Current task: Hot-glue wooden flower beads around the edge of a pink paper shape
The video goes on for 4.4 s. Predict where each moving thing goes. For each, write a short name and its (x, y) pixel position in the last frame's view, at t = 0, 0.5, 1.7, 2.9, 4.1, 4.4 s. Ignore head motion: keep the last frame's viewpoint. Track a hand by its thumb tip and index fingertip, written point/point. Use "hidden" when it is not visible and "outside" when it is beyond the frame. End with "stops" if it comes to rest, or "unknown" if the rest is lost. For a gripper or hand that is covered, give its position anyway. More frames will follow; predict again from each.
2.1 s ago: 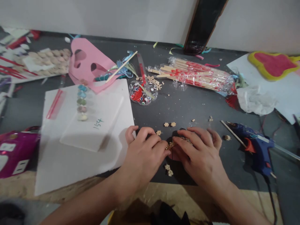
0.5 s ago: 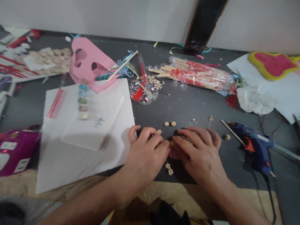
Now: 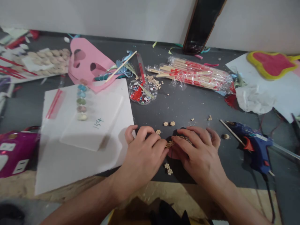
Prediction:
blue hot glue gun: (255, 142) (255, 142) (255, 142) (255, 142) (298, 158) (264, 178)
wooden flower bead: hidden hidden (161, 160) (163, 151) stops
left hand: (167, 145)/(165, 146) (164, 144)/(166, 146) (157, 151)/(160, 151) (162, 150)/(163, 150) (160, 150)/(161, 152) (159, 151)/(163, 153)
right hand: (176, 144)/(173, 140) (176, 144)/(172, 140) (217, 178)/(210, 171) (236, 189)/(235, 181) outside/(280, 160) (263, 188)/(243, 177)

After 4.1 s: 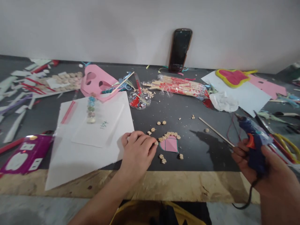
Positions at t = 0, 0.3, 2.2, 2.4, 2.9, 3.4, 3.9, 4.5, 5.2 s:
blue hot glue gun: (255, 139) (233, 154) (234, 137) (232, 137) (228, 136) stops
right hand: (255, 143)/(244, 142) (229, 159)/(219, 157) (232, 139)/(237, 149) unknown

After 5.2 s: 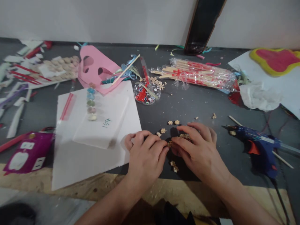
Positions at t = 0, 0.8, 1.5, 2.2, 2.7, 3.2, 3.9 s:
blue hot glue gun: (261, 144) (261, 144) (261, 144) (261, 144) (298, 153) (249, 182) (229, 182)
wooden flower bead: (173, 164) (173, 164) (168, 163) (164, 162) (169, 163) (176, 162) (175, 164)
left hand: (166, 144)/(167, 145) (161, 143)/(160, 142) (167, 164)/(176, 162) (163, 164)/(167, 160) (167, 165)/(170, 160) (173, 164)/(178, 161) (176, 165)/(175, 166)
right hand: (177, 143)/(173, 141) (177, 144)/(173, 141) (230, 159)/(224, 152) (259, 166)/(269, 161) (289, 167)/(284, 160) (254, 201)/(238, 181) (228, 205)/(216, 186)

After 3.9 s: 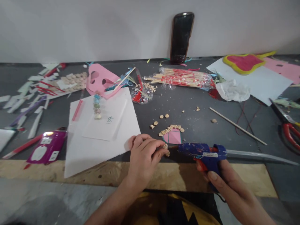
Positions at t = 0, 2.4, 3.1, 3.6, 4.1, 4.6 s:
blue hot glue gun: (209, 155) hidden (233, 132) stops
wooden flower bead: (165, 146) (161, 139) stops
left hand: (166, 146)/(165, 147) (159, 140)/(161, 141) (160, 139)/(160, 140) (156, 141)/(157, 138) (158, 139)/(159, 138) (158, 138)/(158, 139)

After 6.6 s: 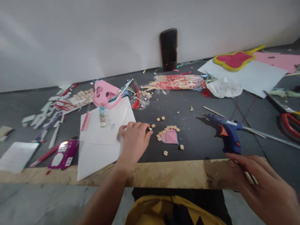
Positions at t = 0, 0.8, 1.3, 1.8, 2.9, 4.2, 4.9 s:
blue hot glue gun: (229, 129) (230, 128) (253, 135) hidden (217, 166) (247, 137) (246, 139)
wooden flower bead: (150, 129) (156, 147) (160, 150) (165, 152) (171, 153) (167, 143) (167, 143)
wooden flower bead: (182, 147) (182, 147) (182, 147) (182, 147) (182, 147) (182, 147) (190, 149)
left hand: (150, 130)/(150, 128) (153, 148)/(155, 145) (157, 151)/(159, 148) (161, 153)/(163, 149) (171, 153)/(171, 151) (163, 146)/(165, 142) (163, 145)/(166, 143)
right hand: (232, 165)/(226, 156) (227, 138)/(234, 136) (258, 135)/(238, 138) unknown

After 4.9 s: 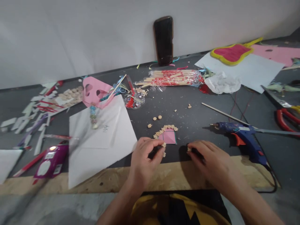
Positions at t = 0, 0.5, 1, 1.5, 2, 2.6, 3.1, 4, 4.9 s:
wooden flower bead: (164, 144) (175, 144) hidden hidden hidden hidden hidden hidden hidden
wooden flower bead: (189, 149) (200, 147) hidden hidden hidden (176, 141) stops
left hand: (161, 147)/(164, 144) (173, 146)/(176, 142) (176, 145)/(178, 144) (176, 143)/(178, 141) (176, 144)/(177, 141) (171, 152)/(173, 147) (169, 150)/(171, 145) stops
right hand: (191, 150)/(188, 147) (200, 148)/(197, 140) (200, 148)/(195, 142) (198, 147)/(192, 142) (197, 147)/(193, 142) (182, 143)/(177, 137) (178, 143)/(177, 140) stops

